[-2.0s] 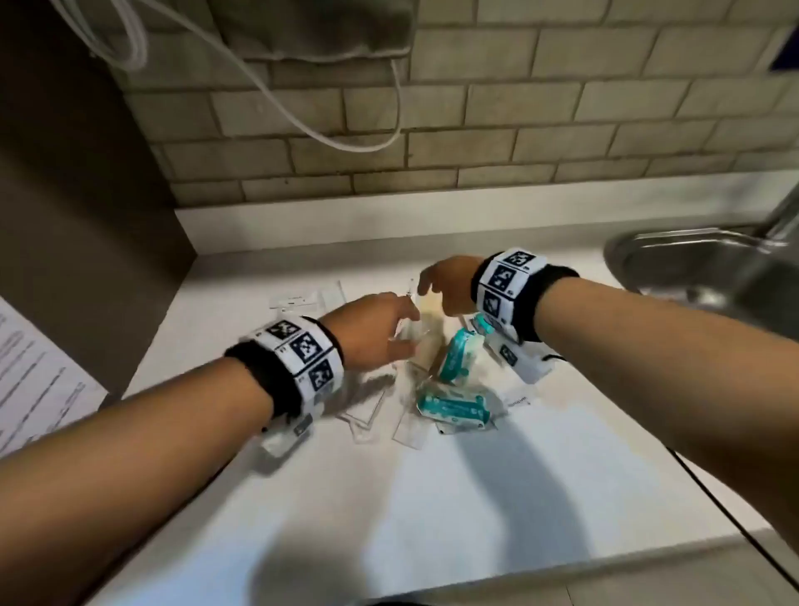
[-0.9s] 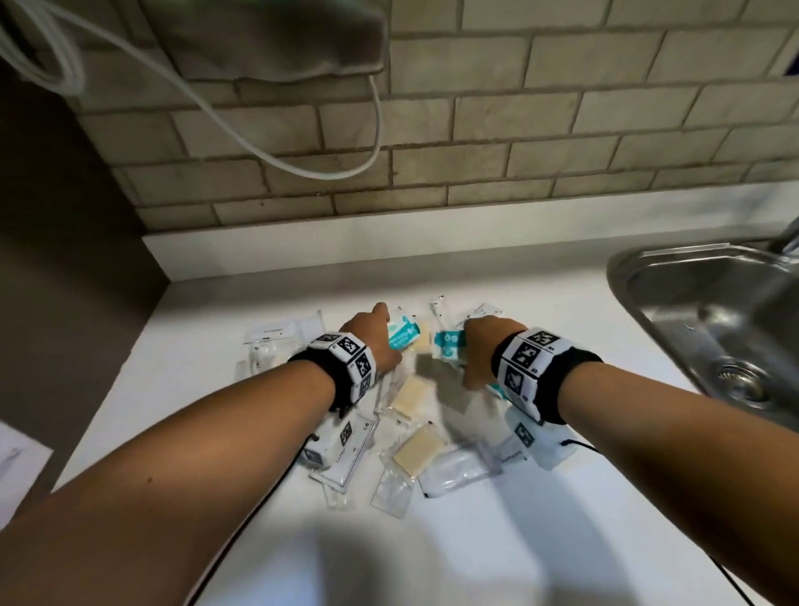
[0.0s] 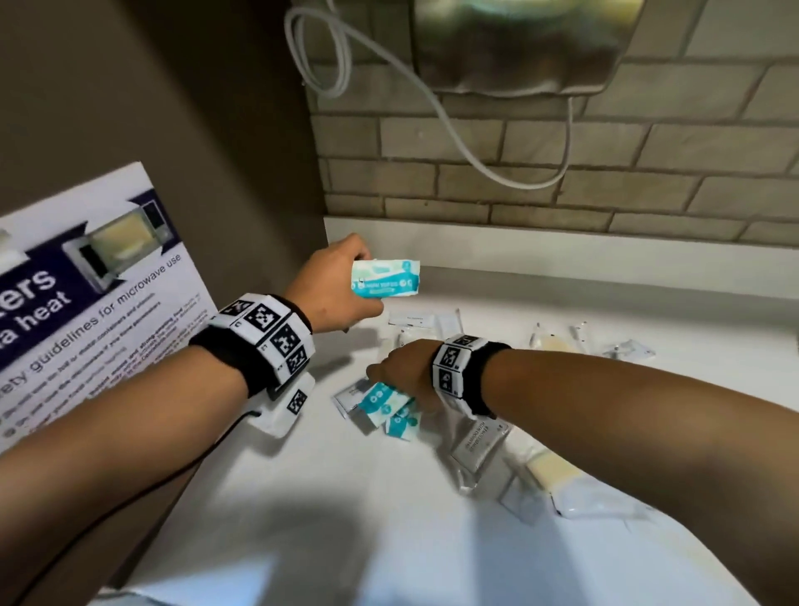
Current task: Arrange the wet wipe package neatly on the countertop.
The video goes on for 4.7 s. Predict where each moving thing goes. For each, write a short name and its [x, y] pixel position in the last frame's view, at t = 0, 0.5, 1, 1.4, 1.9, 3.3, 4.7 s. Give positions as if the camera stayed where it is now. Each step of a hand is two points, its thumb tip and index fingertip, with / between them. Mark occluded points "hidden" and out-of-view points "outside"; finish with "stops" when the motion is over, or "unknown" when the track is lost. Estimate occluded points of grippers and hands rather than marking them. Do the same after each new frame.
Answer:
teal wet wipe pack: [385, 277] [527, 272] [705, 321] [693, 316] [697, 305] [737, 328] [603, 274]
teal wet wipe pack: hidden hidden [698, 348] hidden hidden [731, 354] hidden
teal wet wipe pack: [381, 400] [569, 338] [743, 376] [704, 365] [716, 355] [745, 394] [745, 394]
teal wet wipe pack: [402, 421] [551, 363] [704, 413] [675, 392] hidden [688, 396] [688, 396]
teal wet wipe pack: hidden hidden outside outside outside [768, 462] [738, 457]
left hand: [381, 306]/[370, 270] [513, 304]/[502, 268] [687, 353]/[676, 312] [672, 343]/[664, 307] [677, 334]/[668, 297] [712, 358]/[709, 317] [591, 302]/[576, 270]
right hand: [406, 401]/[372, 372] [573, 386]/[577, 343] [746, 436]/[735, 386] [707, 411]/[703, 369] [707, 389]/[712, 354] [760, 437]/[773, 433] [568, 399]/[535, 363]

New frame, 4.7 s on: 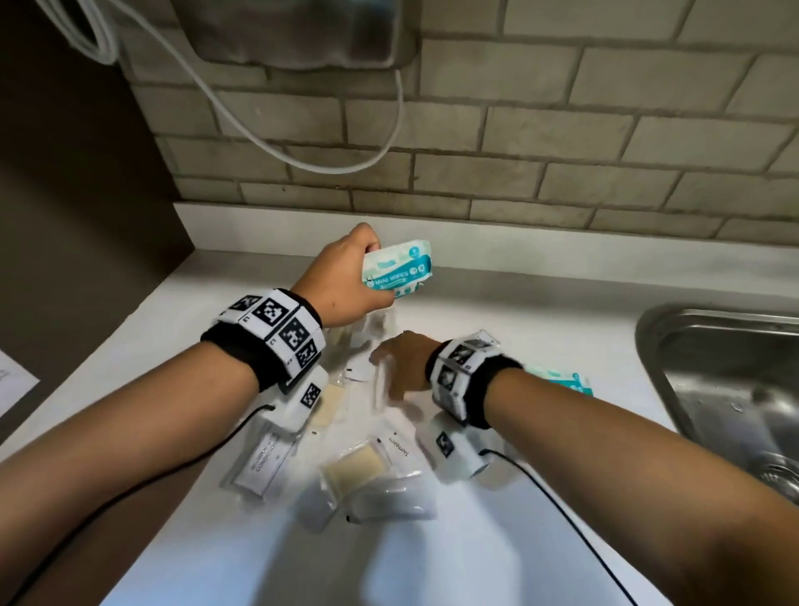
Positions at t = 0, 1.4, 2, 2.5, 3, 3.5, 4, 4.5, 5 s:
teal wet wipe pack: [397, 266] [399, 324] [486, 315] [468, 302] [467, 307] [473, 310] [484, 317] [485, 335] [519, 393]
teal wet wipe pack: hidden [414, 357] [502, 343] [494, 337] [487, 331] [493, 342] [500, 352] [507, 363] [530, 446]
teal wet wipe pack: [552, 383] [552, 383] [552, 371] [548, 322] [570, 352] stops
teal wet wipe pack: [516, 384] [516, 384] [516, 384] [516, 384] [508, 379] [518, 393] [527, 401] [525, 352] [514, 354]
teal wet wipe pack: [562, 380] [562, 380] [562, 380] [562, 380] [562, 380] [562, 380] [565, 454] [539, 384] [546, 384]
wrapped beige soap bar: [355, 470] [320, 473] [309, 479] [309, 479] [309, 479] [309, 479] [309, 479] [309, 479] hidden
clear toiletry sachet: [391, 500] [349, 484] [349, 495] stops
left hand: [394, 295]/[375, 262] [399, 361]/[379, 324] [487, 346]/[473, 310] [472, 331]/[456, 297] [469, 336]/[455, 304] [477, 339]/[461, 304] [488, 344]/[474, 311] [496, 366]/[477, 329] [534, 433]/[519, 393]
right hand: [394, 395]/[375, 357] [395, 479]/[376, 427] [561, 389]/[547, 350] [540, 346]/[524, 311] [515, 404]/[512, 366] [539, 402]/[502, 374] [568, 480]/[520, 393] [524, 405]/[507, 318] [526, 377]/[509, 337]

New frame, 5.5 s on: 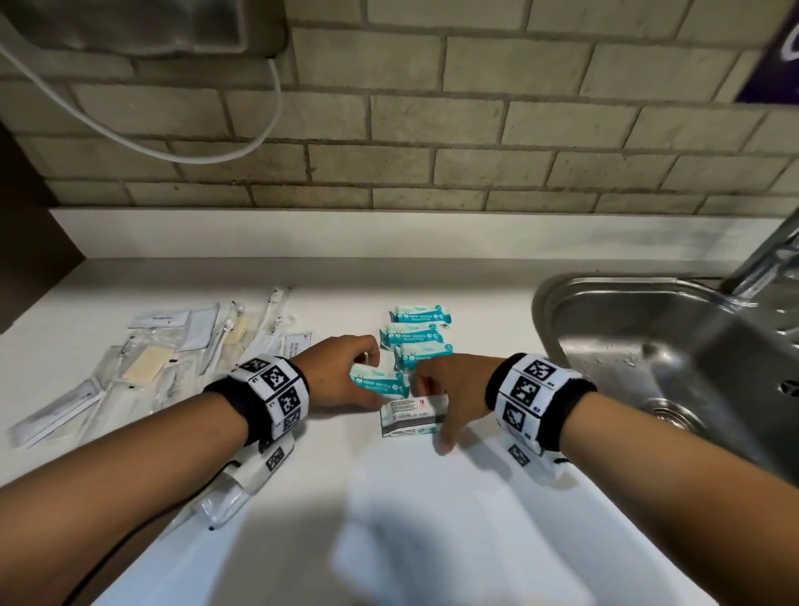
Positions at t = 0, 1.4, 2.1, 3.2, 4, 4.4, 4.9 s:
teal wet wipe pack: [380, 381] [420, 388] [401, 390] [413, 372] stops
teal wet wipe pack: [413, 416] [407, 464] [411, 414] [418, 418] stops
teal wet wipe pack: [419, 315] [419, 315] [419, 315] [411, 294] [410, 299] [416, 302] [416, 304]
teal wet wipe pack: [424, 354] [424, 354] [424, 354] [424, 354] [424, 354] [409, 355] [404, 353]
left hand: [385, 404]/[373, 372] [431, 380]/[430, 324] [426, 374]/[425, 330] [400, 329]/[384, 304] [398, 323]/[387, 307] [401, 327]/[406, 302] [402, 331]/[405, 309]
right hand: [440, 448]/[427, 401] [403, 448]/[438, 431] [407, 391]/[443, 397] [418, 320]/[426, 300] [417, 324]/[425, 301] [417, 422]/[400, 354] [421, 411]/[394, 349]

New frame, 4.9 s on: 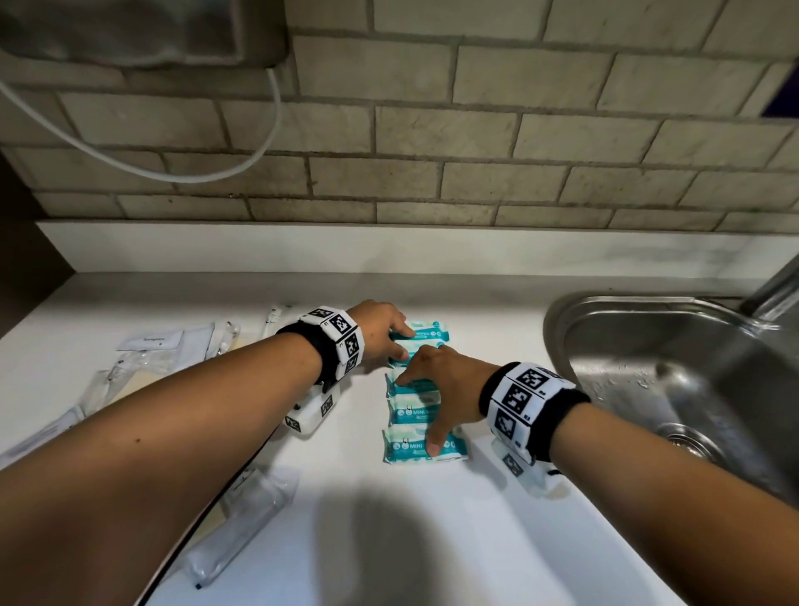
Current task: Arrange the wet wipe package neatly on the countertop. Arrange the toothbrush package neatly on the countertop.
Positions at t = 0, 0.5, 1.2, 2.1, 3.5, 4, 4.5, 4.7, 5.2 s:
teal wet wipe pack: [423, 331] [423, 333] [422, 332] [419, 335] [416, 332] [398, 332] stops
teal wet wipe pack: [407, 352] [405, 352] [406, 353] [430, 356] [417, 355] [421, 350] [425, 346] stops
bunch of clear-wrapped toothbrushes: [263, 339] [263, 339] [263, 339] [263, 339] [263, 339] [263, 339] [263, 339] [237, 361] [256, 341]
clear-wrapped toothbrush: hidden hidden hidden hidden hidden hidden hidden [254, 349] [259, 306]
left hand: [407, 356]/[410, 331] [407, 357]/[411, 333] [405, 355]/[410, 333] [416, 408]/[434, 383] [403, 354]/[390, 326] [322, 302]/[316, 284] [233, 378]/[203, 368] [226, 383]/[198, 384] [223, 300]/[220, 305]
right hand: [427, 449]/[399, 377] [428, 447]/[401, 376] [427, 442]/[401, 374] [430, 441]/[413, 434] [429, 368]/[436, 348] [366, 358]/[378, 316] [266, 370]/[275, 355] [255, 376]/[274, 349] [246, 303]/[277, 302]

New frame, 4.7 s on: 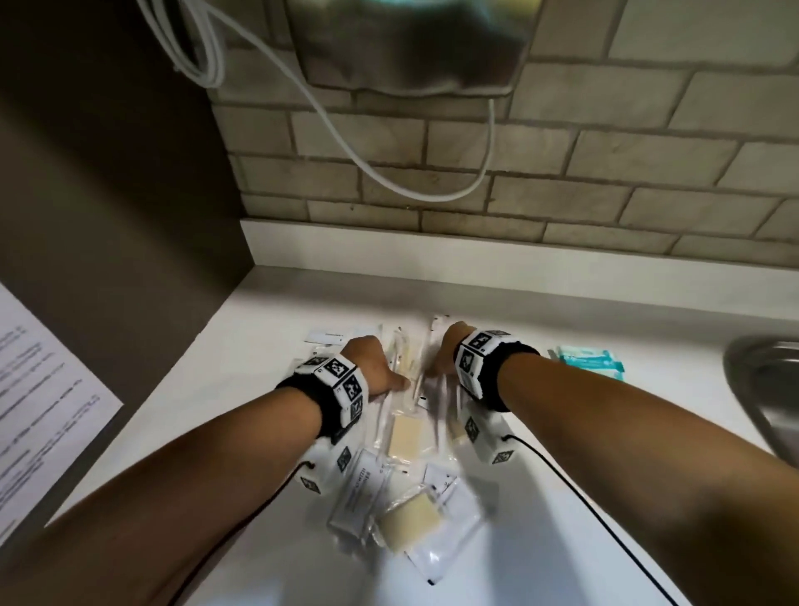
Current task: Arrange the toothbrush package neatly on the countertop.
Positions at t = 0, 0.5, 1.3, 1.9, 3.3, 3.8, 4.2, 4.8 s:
bunch of clear-wrapped toothbrushes: [395, 362] [410, 345] [397, 374] [325, 250] [323, 326] [377, 324] [363, 328] [371, 327]
clear-wrapped toothbrush: [431, 356] [449, 317] [424, 348] [388, 350] [384, 348] [387, 327] hidden hidden
wrapped beige soap bar: [408, 521] [408, 521] [408, 521] [408, 521] [408, 521] [408, 521] [411, 526] [361, 446]
clear toiletry sachet: [449, 535] [449, 535] [449, 535] [449, 535] [449, 535] [449, 535] [441, 550] [379, 478]
left hand: [409, 386]/[383, 383] [413, 308]/[401, 311] [404, 366]/[377, 367] [334, 261]/[313, 251] [306, 358]/[301, 359] [403, 369]/[365, 314] [379, 361]/[350, 318] [386, 354]/[363, 314]
right hand: [437, 383]/[445, 358] [444, 314]/[463, 315] [424, 338]/[441, 309] [375, 334]/[382, 337] [374, 323]/[392, 307] [367, 319]/[373, 304] [424, 567]/[437, 404] [355, 485]/[401, 370]

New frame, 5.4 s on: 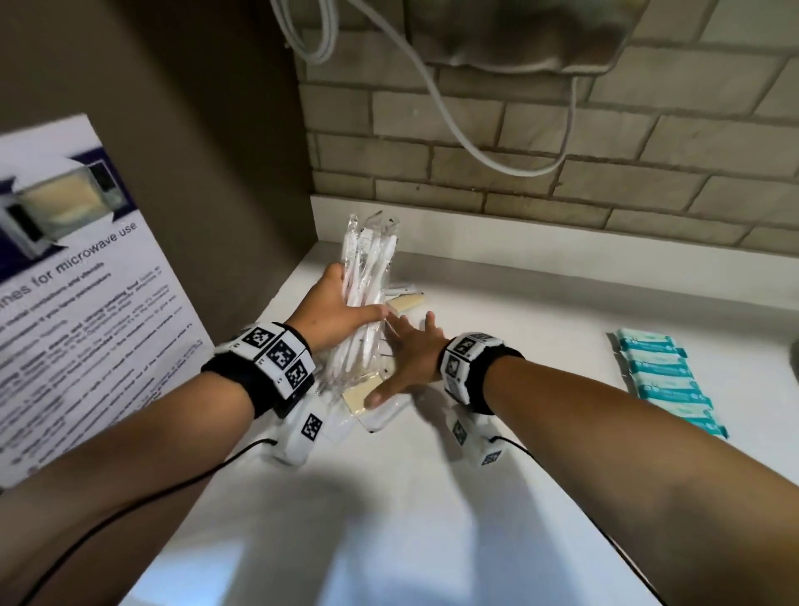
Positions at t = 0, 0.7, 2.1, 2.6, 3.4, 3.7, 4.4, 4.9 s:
bunch of clear-wrapped toothbrushes: [361, 297] [537, 379] [417, 306] [412, 308] [370, 316] [480, 333] [519, 363] [509, 374]
clear-wrapped toothbrush: hidden [581, 392] [585, 345] stops
clear-wrapped toothbrush: hidden hidden hidden hidden hidden [504, 308] [562, 376] [552, 387]
left hand: [389, 308]/[356, 273] [580, 382]/[525, 346] [451, 306]/[423, 282] [450, 306]/[420, 282] [416, 308]/[374, 286] [521, 317]/[485, 303] [539, 341]/[518, 352] [511, 343]/[490, 326]
right hand: [363, 406]/[383, 319] [576, 420]/[586, 381] [508, 397]/[510, 407] [499, 406]/[498, 400] [400, 314]/[395, 318] [500, 303]/[507, 310] [563, 342]/[571, 344] [526, 375]/[522, 325]

